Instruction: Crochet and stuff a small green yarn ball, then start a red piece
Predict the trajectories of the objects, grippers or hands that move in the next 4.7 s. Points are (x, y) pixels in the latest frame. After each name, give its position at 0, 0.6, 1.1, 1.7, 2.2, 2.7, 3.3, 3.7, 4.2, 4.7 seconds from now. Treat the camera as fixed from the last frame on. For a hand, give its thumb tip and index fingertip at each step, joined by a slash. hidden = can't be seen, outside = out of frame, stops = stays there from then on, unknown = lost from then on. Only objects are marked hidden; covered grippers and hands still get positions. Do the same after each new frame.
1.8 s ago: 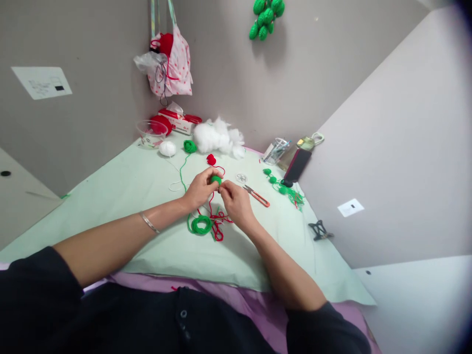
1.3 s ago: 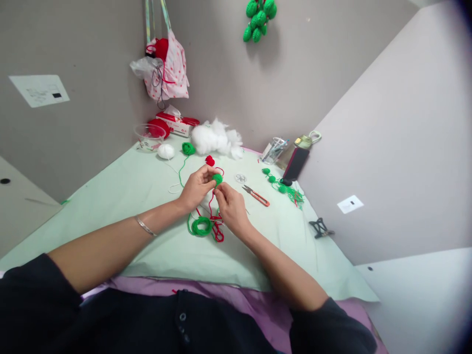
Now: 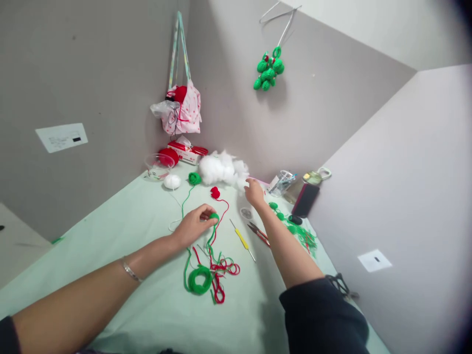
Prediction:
small green crocheted ball: (214, 218) (215, 224) (215, 227) (215, 225) (207, 228) (207, 228) (223, 226) (221, 215) (220, 223) (226, 218)
small tuft of white stuffing: (242, 184) (246, 185) (246, 185) (242, 185) (215, 212) (184, 206) (202, 230) (207, 225) (207, 229) (202, 236)
left hand: (218, 220)/(216, 216) (218, 224)/(217, 220) (218, 227)/(218, 224) (218, 218)/(219, 208) (219, 212)/(212, 209) (198, 192)/(193, 190) (224, 227)/(221, 224) (224, 218)/(223, 209) (225, 227)/(224, 219) (223, 212)/(227, 210)
right hand: (241, 184)/(246, 181) (258, 177)/(258, 176) (291, 205)/(292, 203) (242, 186)/(244, 182) (224, 208)/(224, 209) (234, 192)/(232, 187) (223, 233)/(219, 221) (220, 229)/(217, 229) (228, 227)/(231, 227) (230, 226)/(228, 235)

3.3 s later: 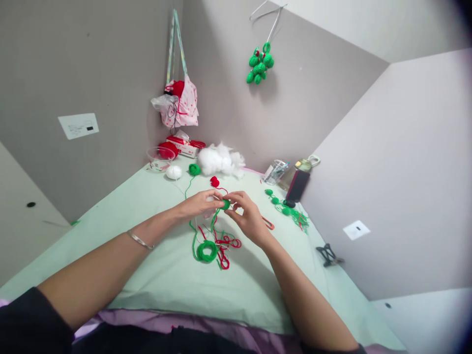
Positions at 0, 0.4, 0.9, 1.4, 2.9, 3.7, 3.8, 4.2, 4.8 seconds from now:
small green crocheted ball: (226, 205) (224, 195) (223, 202) (229, 195) (220, 200) (221, 199) (221, 200) (224, 201) (220, 200)
small tuft of white stuffing: (210, 201) (213, 197) (214, 201) (211, 204) (222, 209) stops
left hand: (227, 204)/(223, 203) (226, 197)/(225, 190) (228, 205)/(226, 199) (226, 190)/(228, 191) (223, 205)/(227, 197) (223, 202)/(226, 198) (223, 203)/(225, 197) (224, 193)/(226, 197) (226, 205)/(223, 198)
right hand: (226, 211)/(222, 200) (224, 205)/(221, 207) (231, 204)/(233, 205) (232, 201)/(231, 211) (224, 207)/(224, 213) (224, 208)/(228, 211) (223, 209)/(227, 217) (230, 209)/(231, 214) (226, 209)/(230, 218)

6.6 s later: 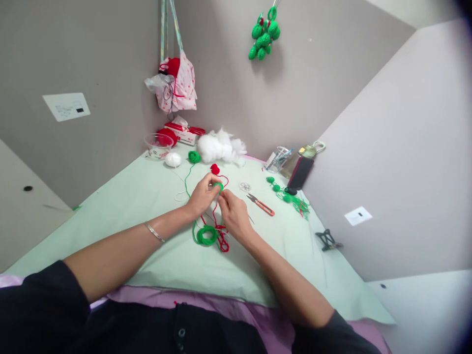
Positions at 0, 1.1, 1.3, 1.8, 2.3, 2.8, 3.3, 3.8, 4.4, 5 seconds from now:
small tuft of white stuffing: hidden (219, 198) (221, 197) (228, 194) (223, 192) (220, 195) (216, 199) (218, 198) (221, 189) (224, 191)
right hand: (220, 197)/(221, 205) (222, 199)/(226, 202) (222, 194)/(229, 202) (228, 193)/(234, 201) (225, 190)/(227, 199) (221, 197)/(223, 204) (228, 192)/(232, 196) (221, 197)/(227, 204) stops

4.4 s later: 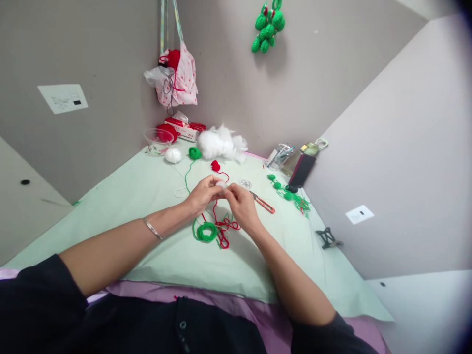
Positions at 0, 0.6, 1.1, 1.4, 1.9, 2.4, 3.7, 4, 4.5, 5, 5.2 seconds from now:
right hand: (225, 190)/(228, 199) (223, 186)/(227, 198) (221, 192)/(223, 201) (224, 186)/(222, 196) (224, 185)/(231, 198) (222, 191)/(223, 199) (227, 190)/(229, 187) (222, 194)/(227, 200) (220, 192)/(224, 196) (221, 184)/(226, 196) (223, 184)/(228, 195)

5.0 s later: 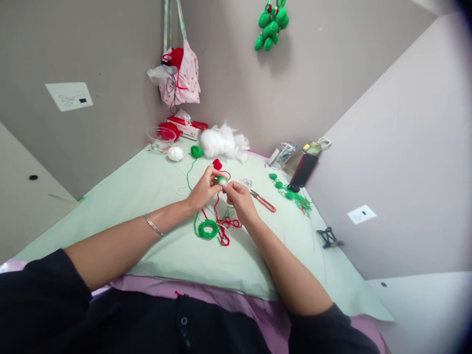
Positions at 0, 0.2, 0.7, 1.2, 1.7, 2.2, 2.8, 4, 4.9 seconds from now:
left hand: (225, 185)/(221, 177) (226, 182)/(222, 178) (223, 178)/(221, 179) (228, 182)/(223, 180) (222, 176)/(222, 177) (226, 180)/(223, 180) (223, 178)/(222, 177) (229, 186)/(228, 183) (232, 187)/(230, 184)
right hand: (223, 183)/(227, 194) (224, 182)/(229, 194) (218, 188)/(221, 196) (222, 183)/(229, 195) (218, 191)/(220, 196) (222, 182)/(230, 195) (222, 186)/(223, 195) (228, 188)/(231, 195) (229, 187)/(232, 192)

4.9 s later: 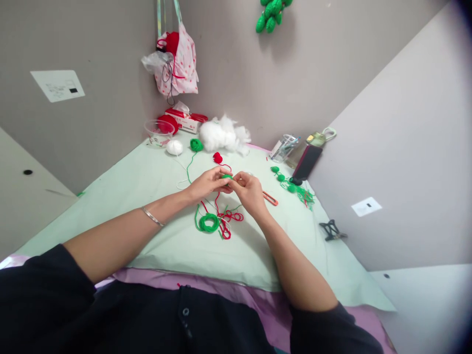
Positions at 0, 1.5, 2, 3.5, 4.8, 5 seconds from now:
small green crocheted ball: (227, 178) (206, 161) (222, 174) (231, 185) (236, 186) (241, 189)
yellow crochet hook: (251, 204) (251, 204) (243, 192) (272, 168) (264, 184) (258, 195)
left hand: (233, 181)/(231, 177) (210, 160)/(211, 159) (227, 175)/(228, 174) (236, 179)/(240, 186) (242, 184)/(243, 181) (247, 184)/(247, 185)
right hand: (230, 181)/(233, 186) (253, 199)/(248, 209) (247, 198)/(242, 190) (266, 170)/(267, 168) (249, 182)/(238, 177) (245, 191)/(239, 180)

